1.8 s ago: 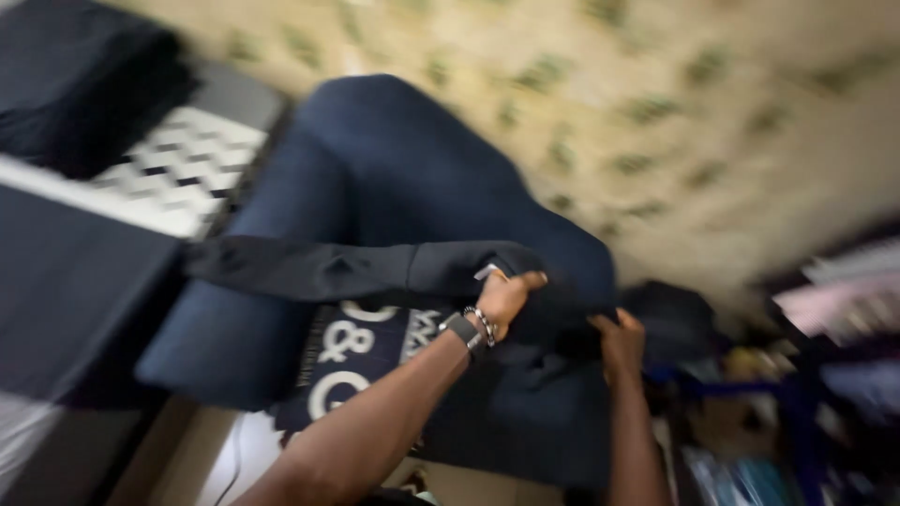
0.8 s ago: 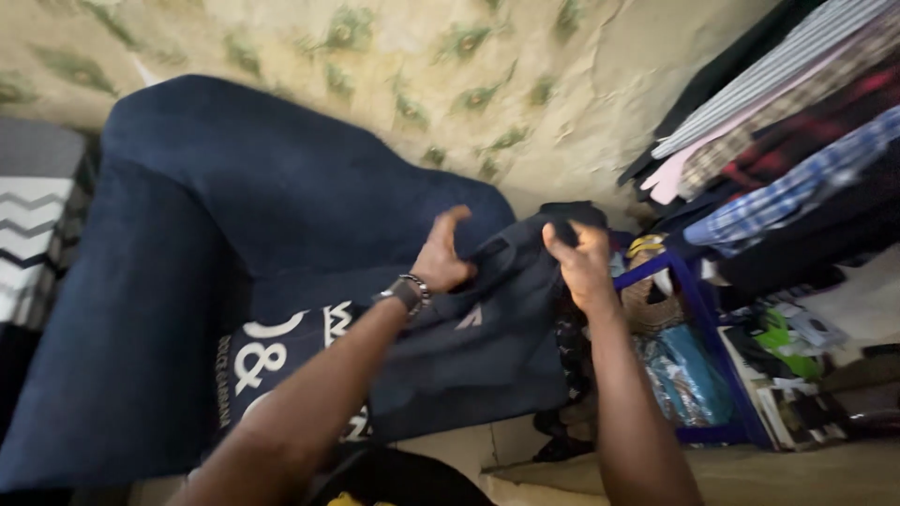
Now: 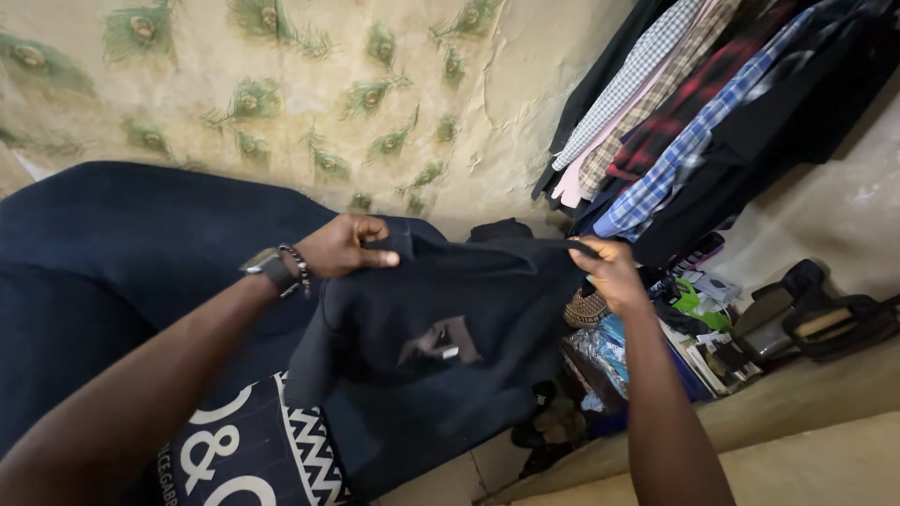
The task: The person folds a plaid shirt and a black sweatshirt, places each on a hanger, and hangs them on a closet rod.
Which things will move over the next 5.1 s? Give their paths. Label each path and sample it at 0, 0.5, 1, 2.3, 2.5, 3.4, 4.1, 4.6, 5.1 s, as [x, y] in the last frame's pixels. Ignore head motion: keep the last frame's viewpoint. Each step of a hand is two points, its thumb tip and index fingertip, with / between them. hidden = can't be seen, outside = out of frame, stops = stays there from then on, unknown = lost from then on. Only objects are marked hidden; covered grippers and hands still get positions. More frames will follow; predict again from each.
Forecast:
black sweatshirt: [443, 323] [438, 332] [431, 333] [468, 307] [467, 296] [480, 312] [465, 266] [431, 393] [435, 337]
left hand: [394, 261]/[369, 250] [366, 248]/[368, 251] [462, 200]/[453, 226] [440, 279]/[442, 265] [442, 308]/[456, 284] [429, 284]/[420, 266] [468, 299]/[453, 286] [412, 325]/[421, 319] [407, 289]/[406, 301]
right hand: [568, 253]/[564, 245] [577, 256]/[567, 253] [454, 229]/[460, 216] [520, 195]/[514, 167] [554, 221]/[543, 186] [570, 236]/[574, 218] [493, 180]/[498, 171] [482, 325]/[465, 321] [466, 310]/[460, 299]

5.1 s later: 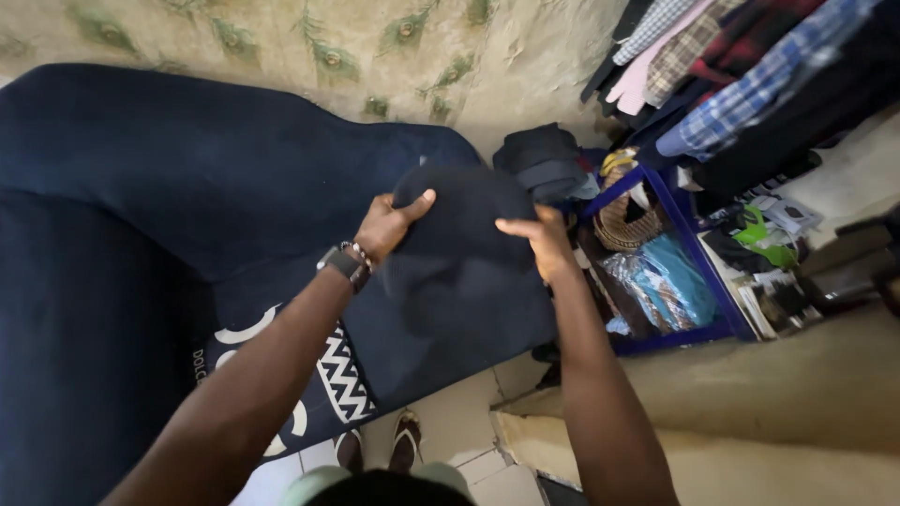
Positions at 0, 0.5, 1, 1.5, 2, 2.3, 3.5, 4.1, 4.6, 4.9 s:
black sweatshirt: [461, 253] [403, 311] [391, 306] [381, 295] [391, 291] [436, 257] [531, 125] [564, 118] stops
left hand: [431, 195]/[429, 207] [382, 373]/[375, 389] [380, 362]/[363, 364] [375, 321]/[343, 313] [384, 311]/[370, 311] [423, 289]/[396, 284] [505, 165]/[486, 147] [496, 221]/[493, 220] [436, 199]/[424, 191] [418, 155]/[410, 141]
right hand: [501, 225]/[495, 210] [428, 391]/[430, 382] [417, 379]/[432, 377] [412, 321]/[446, 315] [428, 313]/[451, 324] [469, 298]/[477, 313] [520, 158]/[536, 133] [537, 190]/[555, 178] [465, 182]/[475, 166] [450, 137]/[458, 125]

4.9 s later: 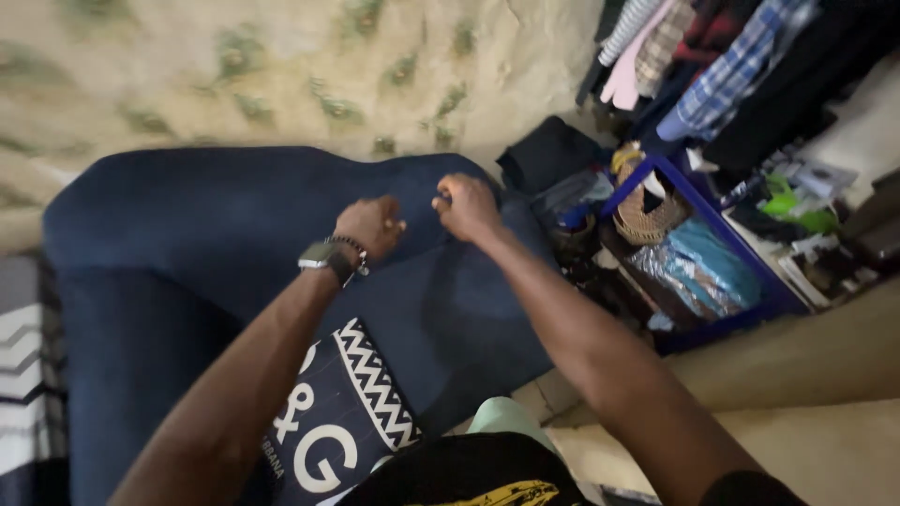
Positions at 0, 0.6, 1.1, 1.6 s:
left hand: [403, 225]/[395, 213] [346, 138]/[345, 104] [356, 141]/[352, 107] [359, 172]/[353, 136]
right hand: [435, 202]/[442, 189] [375, 102]/[384, 47] [378, 112]/[379, 57] [419, 117]/[427, 69]

